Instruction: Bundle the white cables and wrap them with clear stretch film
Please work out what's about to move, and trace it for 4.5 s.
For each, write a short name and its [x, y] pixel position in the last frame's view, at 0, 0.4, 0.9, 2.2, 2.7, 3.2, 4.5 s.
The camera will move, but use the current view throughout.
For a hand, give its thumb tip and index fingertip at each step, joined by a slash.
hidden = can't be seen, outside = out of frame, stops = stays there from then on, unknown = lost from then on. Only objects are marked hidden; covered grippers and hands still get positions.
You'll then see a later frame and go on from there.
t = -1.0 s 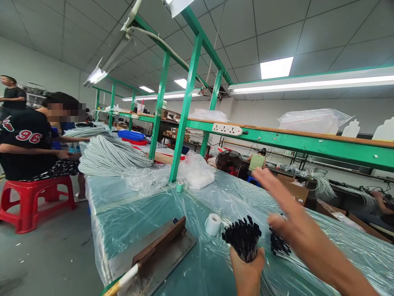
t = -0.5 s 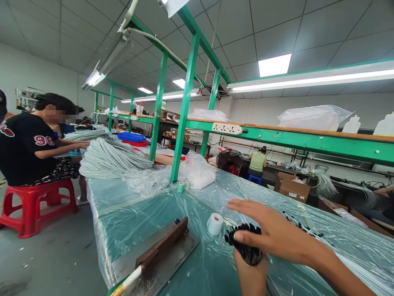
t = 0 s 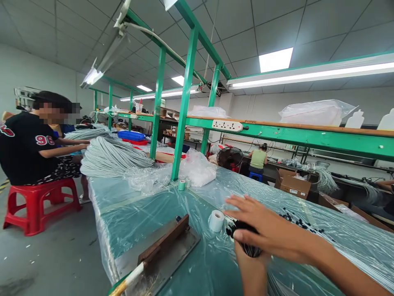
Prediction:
left hand: [265, 239]/[249, 227] [268, 237]/[250, 221] [262, 234]/[242, 219] [257, 243]/[242, 225] [258, 240]/[247, 228] unknown
right hand: [238, 227]/[224, 208] [236, 226]/[221, 211] [256, 231]/[244, 212] [253, 245]/[251, 251] [257, 248]/[252, 246] [254, 249]/[248, 251] [256, 246]/[247, 242]

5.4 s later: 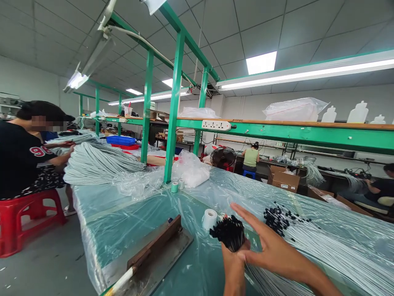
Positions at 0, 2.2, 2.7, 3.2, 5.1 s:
bundle of white cables with black ends: hidden [282, 285] [279, 282] [270, 278] outside

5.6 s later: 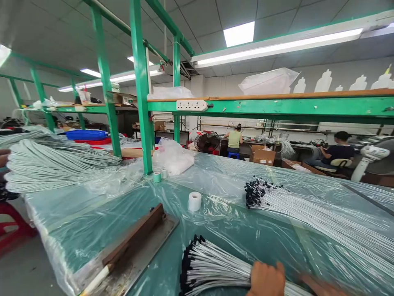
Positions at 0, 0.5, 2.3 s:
bundle of white cables with black ends: [252, 278] [266, 275] [217, 255]
roll of clear stretch film: [195, 201] [195, 201] [214, 187]
left hand: [278, 281]/[283, 267] outside/[284, 258] unknown

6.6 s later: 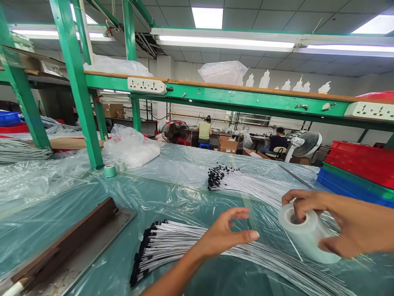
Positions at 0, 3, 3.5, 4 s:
left hand: [256, 233]/[252, 211] [233, 214]/[241, 214] [240, 224]/[243, 200] [238, 276]/[238, 258]

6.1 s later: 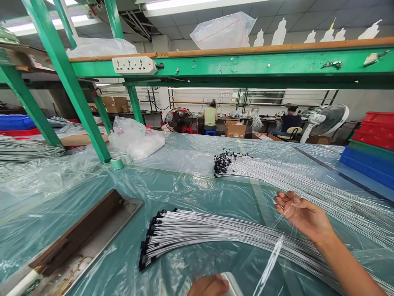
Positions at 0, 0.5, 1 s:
right hand: [293, 202]/[299, 202] [268, 188]/[265, 187] [257, 188]/[253, 189]

